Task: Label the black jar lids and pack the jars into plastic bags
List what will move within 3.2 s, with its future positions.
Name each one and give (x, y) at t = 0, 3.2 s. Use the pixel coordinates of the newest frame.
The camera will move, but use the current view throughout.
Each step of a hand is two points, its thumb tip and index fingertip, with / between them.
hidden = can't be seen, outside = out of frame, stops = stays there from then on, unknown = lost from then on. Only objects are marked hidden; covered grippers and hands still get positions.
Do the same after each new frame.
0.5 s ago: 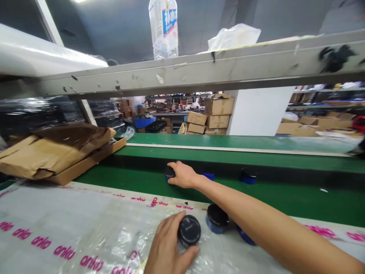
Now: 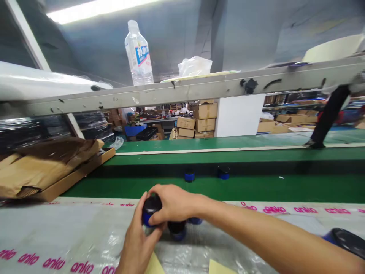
blue jar with black lid: (152, 209) (205, 255)
blue jar with black lid: (224, 172) (285, 267)
left hand: (159, 217)/(143, 196) (213, 266)/(203, 230)
right hand: (150, 220)/(150, 191) outside/(281, 255)

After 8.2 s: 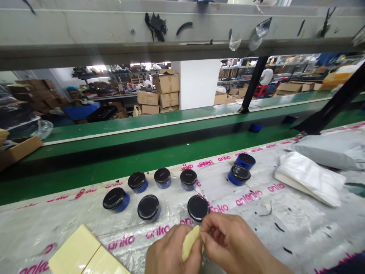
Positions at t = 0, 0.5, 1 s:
right hand: (206, 236)/(205, 244) (205, 236)/(208, 240) (216, 200)/(220, 210)

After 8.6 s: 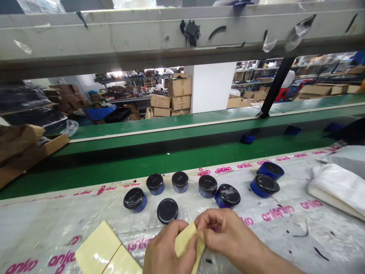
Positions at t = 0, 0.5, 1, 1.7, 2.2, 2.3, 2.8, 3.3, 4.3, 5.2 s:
blue jar with black lid: (168, 212) (168, 212) (168, 212) (169, 214) (173, 220) (175, 224) (176, 225) (179, 224) stops
yellow label sheet: (188, 242) (186, 243) (139, 236) (117, 250) stops
left hand: (188, 236)/(190, 235) (188, 233)/(187, 240) (144, 231)/(141, 218) (169, 226)/(162, 199) (165, 237)/(176, 203) (174, 233)/(176, 206) (172, 240)/(176, 209) (183, 232)/(176, 207) (186, 231)/(179, 209) (186, 230)/(178, 209)
right hand: (203, 236)/(199, 237) (204, 236)/(201, 237) (189, 222)/(194, 229) (187, 219)/(190, 226) (186, 212)/(191, 220) (187, 214)/(191, 221) (189, 216)/(191, 222) (188, 222)/(189, 228) stops

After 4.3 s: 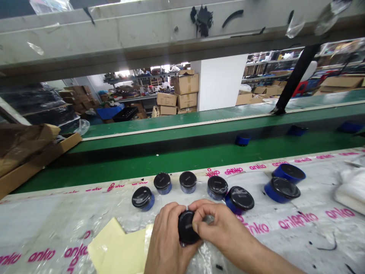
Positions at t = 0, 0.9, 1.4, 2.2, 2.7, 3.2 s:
left hand: (195, 233)/(187, 210) (194, 232)/(186, 210) (197, 232)/(186, 211) (193, 231)/(184, 211) (190, 229)/(182, 209) (190, 230)/(177, 203)
right hand: (198, 227)/(196, 231) (199, 226)/(197, 231) (200, 227)/(196, 230) (194, 226)/(194, 230) (193, 226)/(193, 229) (194, 218)/(191, 214)

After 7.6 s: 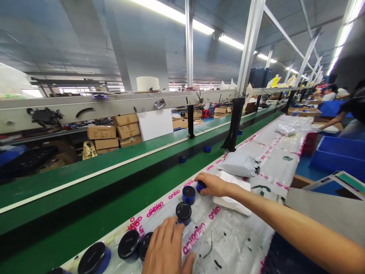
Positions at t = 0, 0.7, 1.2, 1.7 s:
blue jar with black lid: (183, 212) (185, 211) (194, 203) (194, 205)
left hand: (186, 241)/(184, 217) (185, 222)/(181, 199) (196, 212)/(190, 196) (195, 215)/(192, 194)

